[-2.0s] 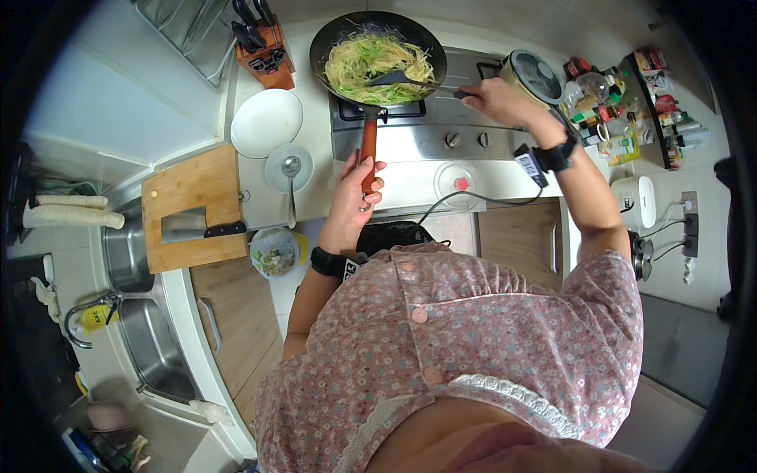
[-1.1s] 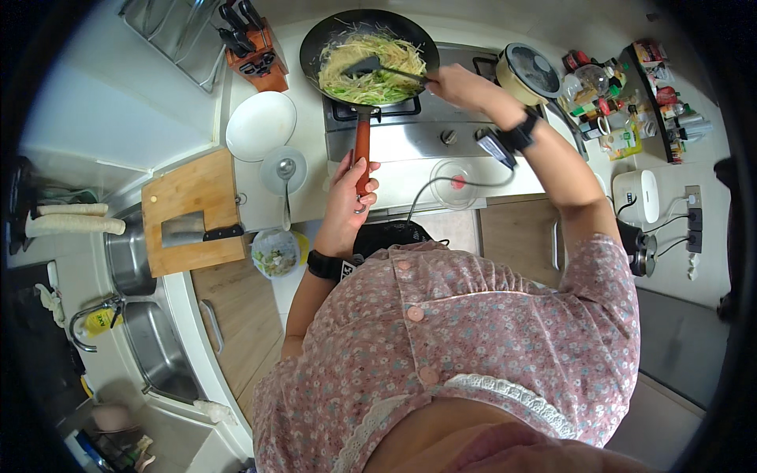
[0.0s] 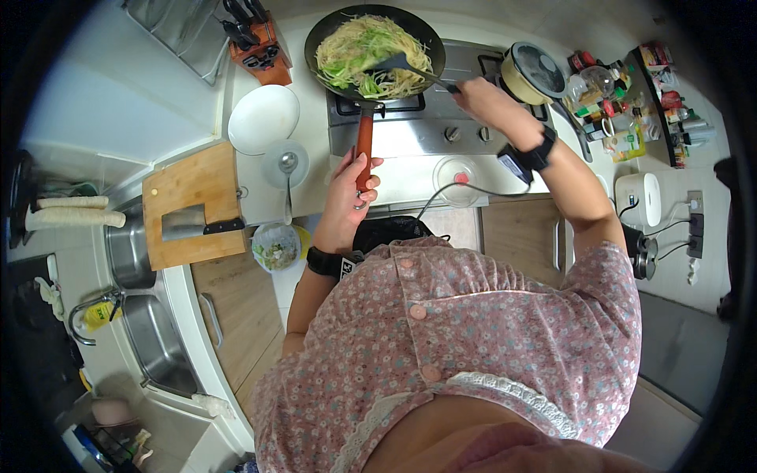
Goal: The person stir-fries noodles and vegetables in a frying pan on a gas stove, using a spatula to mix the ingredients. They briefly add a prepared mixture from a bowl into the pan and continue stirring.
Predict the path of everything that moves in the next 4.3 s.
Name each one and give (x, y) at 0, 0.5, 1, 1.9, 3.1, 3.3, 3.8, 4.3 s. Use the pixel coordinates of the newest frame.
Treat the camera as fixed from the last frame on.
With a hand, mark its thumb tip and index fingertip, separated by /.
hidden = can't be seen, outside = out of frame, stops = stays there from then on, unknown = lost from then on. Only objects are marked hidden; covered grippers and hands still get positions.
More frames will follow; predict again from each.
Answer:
black spatula: (426, 74) (436, 79) (450, 39) (441, 87) (412, 88) (405, 95) (403, 93) (427, 88)
left hand: (361, 154)/(368, 144) (362, 154)/(366, 143) (360, 153)/(363, 142) (360, 155)/(363, 145) (257, 184)/(250, 180) (277, 176)/(277, 166) (289, 175)/(287, 160) (287, 175)/(285, 152)
right hand: (453, 95)/(458, 92) (473, 92)/(471, 85) (476, 44)/(469, 56) (478, 106)/(478, 96) (444, 119)/(449, 95) (433, 143)/(430, 109) (429, 136)/(432, 111) (443, 128)/(445, 108)

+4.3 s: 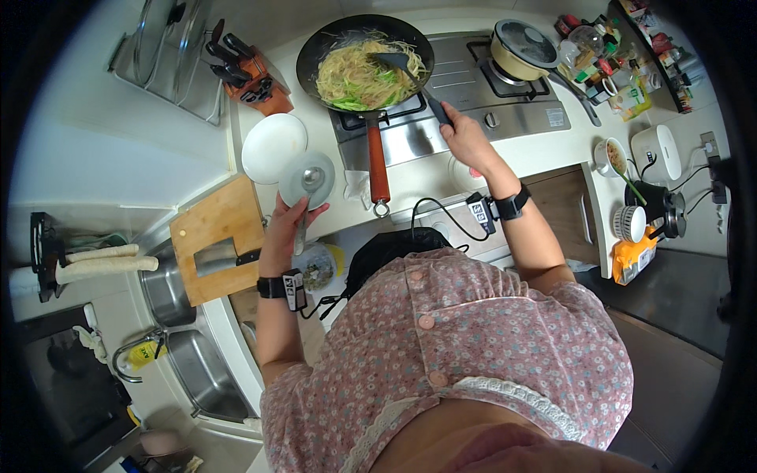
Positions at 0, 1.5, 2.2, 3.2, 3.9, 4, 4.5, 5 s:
black spatula: (421, 88) (406, 107) (408, 103) (440, 67) (449, 36) (454, 37) (433, 35) (390, 37)
small pale blue bowl: (306, 181) (400, 51) (366, 30) (306, 154) (320, 181) (319, 180) (309, 184) (311, 184)
metal spoon: (305, 199) (388, 57) (355, 37) (311, 174) (328, 197) (327, 194) (314, 192) (320, 199)
left hand: (305, 197)/(299, 176) (397, 54)/(387, 48) (367, 29)/(355, 30) (312, 170)/(295, 151) (326, 193)/(312, 181) (327, 193)/(312, 181) (323, 194)/(292, 192) (394, 162)/(394, 165)
right hand: (445, 124)/(444, 104) (433, 156)/(432, 122) (438, 152)/(433, 118) (487, 77)/(483, 74) (497, 17)/(481, 14) (494, 12)/(481, 13) (454, 14)/(461, 14) (418, 14)/(414, 14)

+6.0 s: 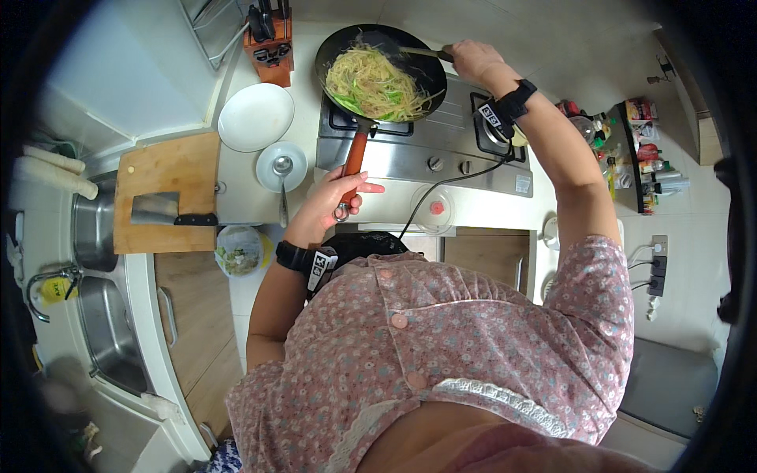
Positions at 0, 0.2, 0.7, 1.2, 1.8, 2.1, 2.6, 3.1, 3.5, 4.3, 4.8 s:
black spatula: (422, 52) (435, 53) (448, 84) (458, 90) (438, 96) (424, 76) (456, 87) (435, 85) (417, 65) (437, 68) (434, 68)
right hand: (463, 60)/(454, 53) (478, 60)/(463, 44) (488, 93)/(479, 82) (494, 81)/(491, 83) (476, 88)/(471, 90) (470, 76)/(464, 78) (489, 79)/(489, 77) (470, 91)/(463, 83) (458, 70)/(448, 58) (475, 77)/(465, 65) (479, 71)/(466, 58)

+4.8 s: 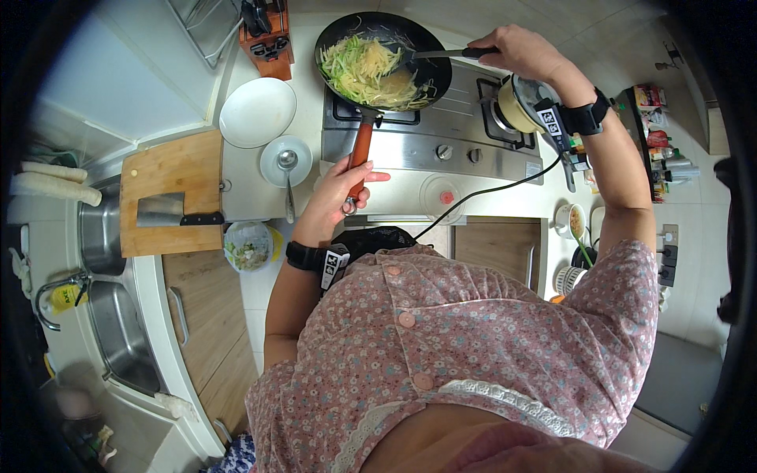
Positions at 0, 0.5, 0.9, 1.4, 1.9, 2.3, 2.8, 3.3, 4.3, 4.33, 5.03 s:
black spatula: (438, 54) (412, 40) (442, 25) (435, 44) (466, 81) (449, 77) (434, 72) (411, 68) (399, 62) (400, 64) (424, 75)
right hand: (485, 56)/(470, 43) (453, 43)/(441, 29) (484, 24)/(479, 22) (500, 40)/(467, 36) (530, 96)/(510, 82) (491, 103)/(467, 82) (470, 99)/(460, 85) (431, 89)/(428, 77) (428, 94)/(417, 76) (429, 93)/(417, 75) (450, 95)/(445, 90)

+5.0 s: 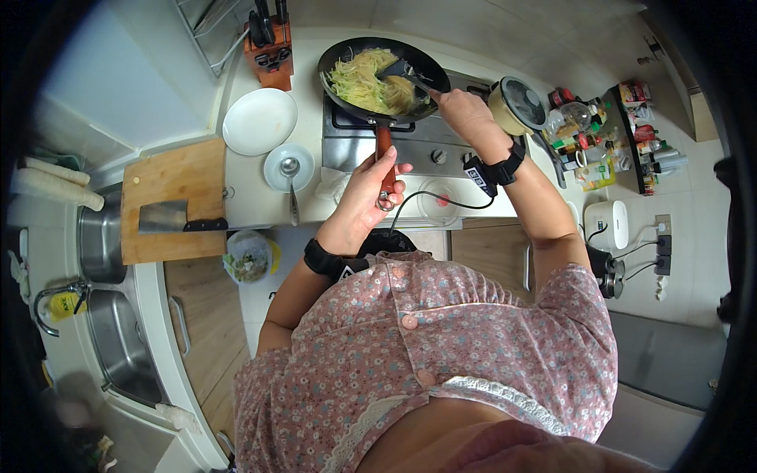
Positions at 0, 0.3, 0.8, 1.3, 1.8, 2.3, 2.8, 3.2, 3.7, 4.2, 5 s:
black spatula: (419, 83) (409, 79) (404, 71) (445, 99) (439, 93) (448, 42) (409, 42) (407, 26) (442, 68) (456, 61) (444, 71)
left hand: (391, 148)/(396, 155) (393, 150)/(395, 158) (392, 152)/(396, 159) (396, 153)/(399, 160) (395, 154)/(398, 161) (397, 163)/(395, 166) (395, 164)/(394, 167) (395, 165)/(395, 168) (393, 163)/(392, 165) (390, 164)/(388, 164) (381, 170)/(377, 157)
right hand: (444, 101)/(439, 96) (442, 101)/(432, 90) (449, 94)/(426, 76) (478, 122)/(460, 104) (469, 114)/(458, 98) (473, 36)/(471, 38) (438, 26)/(435, 24) (437, 28)/(429, 27) (492, 66)/(468, 63) (507, 78)/(485, 65) (497, 59)/(472, 56)

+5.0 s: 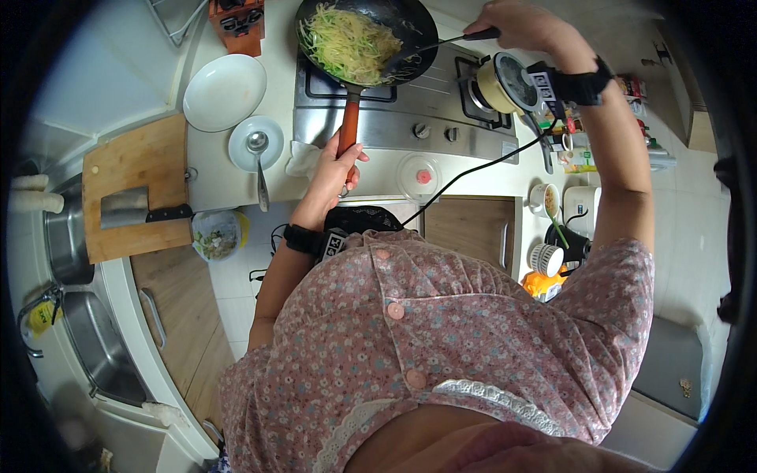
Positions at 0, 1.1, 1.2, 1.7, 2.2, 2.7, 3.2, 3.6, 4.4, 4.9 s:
black spatula: (442, 43) (415, 69) (400, 65) (401, 33) (451, 46) (435, 60) (388, 41) (401, 34) (417, 64) (391, 57)
left hand: (360, 146)/(355, 131) (349, 141)/(348, 131) (349, 141)/(348, 130) (349, 140)/(348, 134) (346, 138)/(347, 134) (344, 141)/(344, 134) (346, 143)/(345, 137) (353, 142)/(353, 137) stops
right hand: (506, 38)/(476, 31) (467, 92)/(448, 72) (449, 89)/(433, 69) (449, 67)/(436, 45) (509, 70)/(487, 47) (497, 69)/(469, 53) (432, 60)/(417, 44) (438, 50)/(427, 35) (470, 93)/(455, 69) (443, 80)/(427, 61)

